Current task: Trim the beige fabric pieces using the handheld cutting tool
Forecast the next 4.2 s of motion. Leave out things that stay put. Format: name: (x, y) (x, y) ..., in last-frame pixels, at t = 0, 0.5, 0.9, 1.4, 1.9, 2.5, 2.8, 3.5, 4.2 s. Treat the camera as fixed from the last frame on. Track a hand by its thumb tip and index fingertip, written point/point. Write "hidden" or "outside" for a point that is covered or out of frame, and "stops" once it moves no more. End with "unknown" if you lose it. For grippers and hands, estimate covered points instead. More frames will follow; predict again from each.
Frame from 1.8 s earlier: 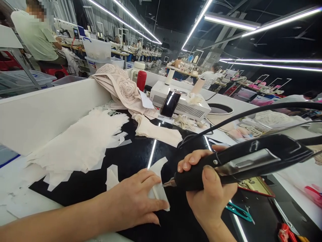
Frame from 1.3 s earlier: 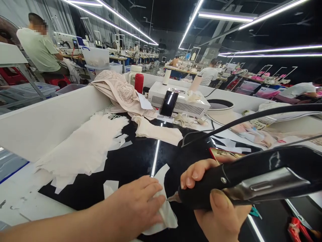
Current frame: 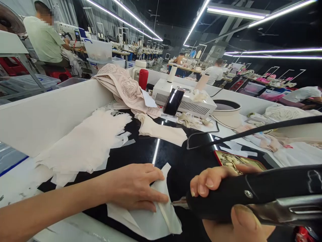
black handheld cutting tool: (262, 195) (252, 180) (244, 171) (239, 161) (262, 161) outside stops
beige fabric piece: (148, 214) (149, 216) (150, 216) (149, 213) (148, 200) (163, 212) outside (154, 178) (159, 129)
left hand: (158, 211)/(166, 202) (160, 212)/(167, 201) (160, 213)/(168, 201) (160, 210)/(168, 200) (154, 178)/(159, 180) (171, 190)/(174, 199) (199, 225)/outside (145, 152)/(145, 159) (147, 116)/(144, 117)
right hand: (238, 200)/(242, 170) (220, 176)/(230, 158) (209, 165)/(222, 152) (204, 155)/(218, 145) (252, 165)/(244, 148) (213, 182)/(191, 170) (191, 180)/(159, 186) (156, 161)/(150, 163) (177, 124)/(177, 125)

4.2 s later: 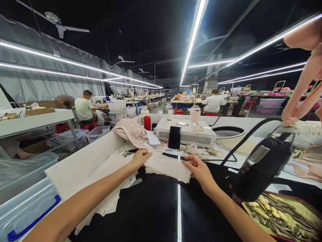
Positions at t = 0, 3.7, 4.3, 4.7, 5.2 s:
black handheld cutting tool: (262, 168) (262, 168) (262, 168) (261, 176) (258, 199)
beige fabric piece: hidden (160, 201) outside outside outside
left hand: (154, 153)/(152, 154) (137, 206)/(131, 212) outside outside outside

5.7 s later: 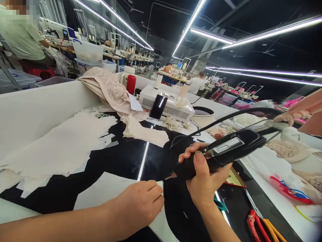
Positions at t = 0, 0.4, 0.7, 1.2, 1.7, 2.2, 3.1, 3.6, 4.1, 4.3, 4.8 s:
black handheld cutting tool: (221, 153) (221, 153) (223, 154) (220, 154) (221, 154) (225, 155) (223, 156) (217, 157) (278, 198) (278, 203) (282, 202)
beige fabric piece: (121, 194) (119, 192) (119, 192) (117, 193) (116, 193) (117, 193) (116, 193) (117, 194) (118, 186) (118, 189) (116, 190)
left hand: (152, 201)/(154, 209) (152, 198)/(153, 209) (156, 198)/(154, 208) (161, 201)/(157, 204) (157, 201)/(157, 203) (155, 202)/(157, 202) (152, 201)/(157, 202) (152, 195)/(156, 202) (152, 193)/(159, 195) (163, 215)/(168, 222) (171, 217)/(163, 227)
right hand: (194, 149)/(216, 135) (196, 151)/(207, 142) (197, 152)/(208, 143) (195, 153)/(210, 142) (194, 154)/(210, 140) (197, 153)/(213, 140) (194, 153)/(209, 141) (192, 154)/(208, 142) (235, 194)/(251, 169) (235, 198)/(251, 173) (231, 201)/(249, 175)

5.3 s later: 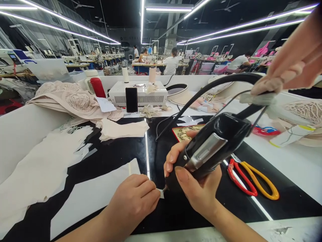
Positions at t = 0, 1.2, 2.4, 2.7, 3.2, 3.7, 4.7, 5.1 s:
black handheld cutting tool: (209, 149) (207, 151) (208, 151) (208, 150) (214, 159) (214, 159) (185, 150) (181, 150)
left hand: (158, 189)/(159, 195) (158, 195)/(161, 198) (158, 195)/(160, 200) (157, 197)/(158, 202) (157, 198)/(160, 202) (151, 195)/(153, 198) (146, 188)/(144, 199) (146, 188)/(143, 201)
right hand: (171, 164)/(190, 149) (174, 162)/(190, 148) (172, 162)/(188, 150) (173, 162)/(190, 146) (179, 171)/(193, 142) (177, 172)/(191, 142) (161, 157)/(175, 132) (158, 153)/(171, 132)

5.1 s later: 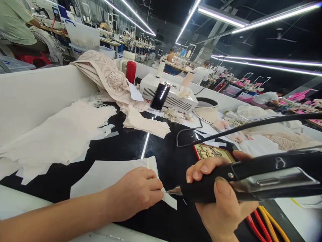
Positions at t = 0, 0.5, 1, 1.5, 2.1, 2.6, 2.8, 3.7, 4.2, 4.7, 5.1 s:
black handheld cutting tool: (254, 179) (262, 188) (261, 194) (271, 201) (280, 203) (269, 176) (257, 161) (215, 146) (212, 144) (211, 145) (212, 151)
beige fabric piece: (118, 177) (118, 178) (118, 179) (117, 179) (117, 178) (134, 175) (136, 178) (132, 191) stops
left hand: (158, 189)/(152, 200) (156, 189)/(152, 201) (158, 190)/(153, 201) (157, 189)/(152, 201) (157, 187)/(153, 199) (145, 176)/(150, 181) (134, 181)/(142, 187) (147, 189)/(150, 175) (146, 191)/(146, 174) (146, 190)/(146, 174) (146, 190)/(151, 173)
right hand: (214, 169)/(236, 154) (228, 178)/(251, 161) (224, 187)/(244, 164) (238, 193)/(256, 170) (236, 192)/(257, 170) (224, 169)/(247, 153) (221, 157)/(239, 147) (186, 144)/(201, 142) (185, 142)/(198, 141) (186, 143)/(197, 140) (183, 149)/(197, 144)

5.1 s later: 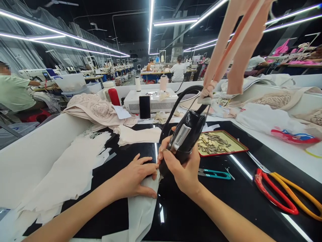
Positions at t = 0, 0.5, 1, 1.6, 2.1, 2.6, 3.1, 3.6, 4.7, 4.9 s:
black handheld cutting tool: (184, 141) (183, 144) (185, 146) (181, 147) (185, 160) (167, 135) (166, 135) (170, 140) (175, 144) (177, 144)
beige fabric piece: (141, 207) (141, 211) (141, 215) (132, 209) (131, 214) (134, 213) (133, 214) stops
left hand: (156, 200)/(157, 181) (155, 203)/(158, 181) (149, 196)/(149, 183) (136, 187)/(148, 187) (143, 186)/(149, 185) (143, 187)/(150, 186) (143, 186)/(149, 187) (143, 187)/(148, 188) (146, 197)/(152, 198) (145, 197)/(152, 196)
right hand: (161, 149)/(172, 140) (160, 153)/(172, 145) (159, 157)/(173, 143) (158, 157)/(168, 135) (165, 168)/(173, 144) (148, 145)/(161, 128) (148, 143)/(159, 128) (149, 149)/(161, 131) (151, 154)/(165, 136) (155, 153)/(167, 135)

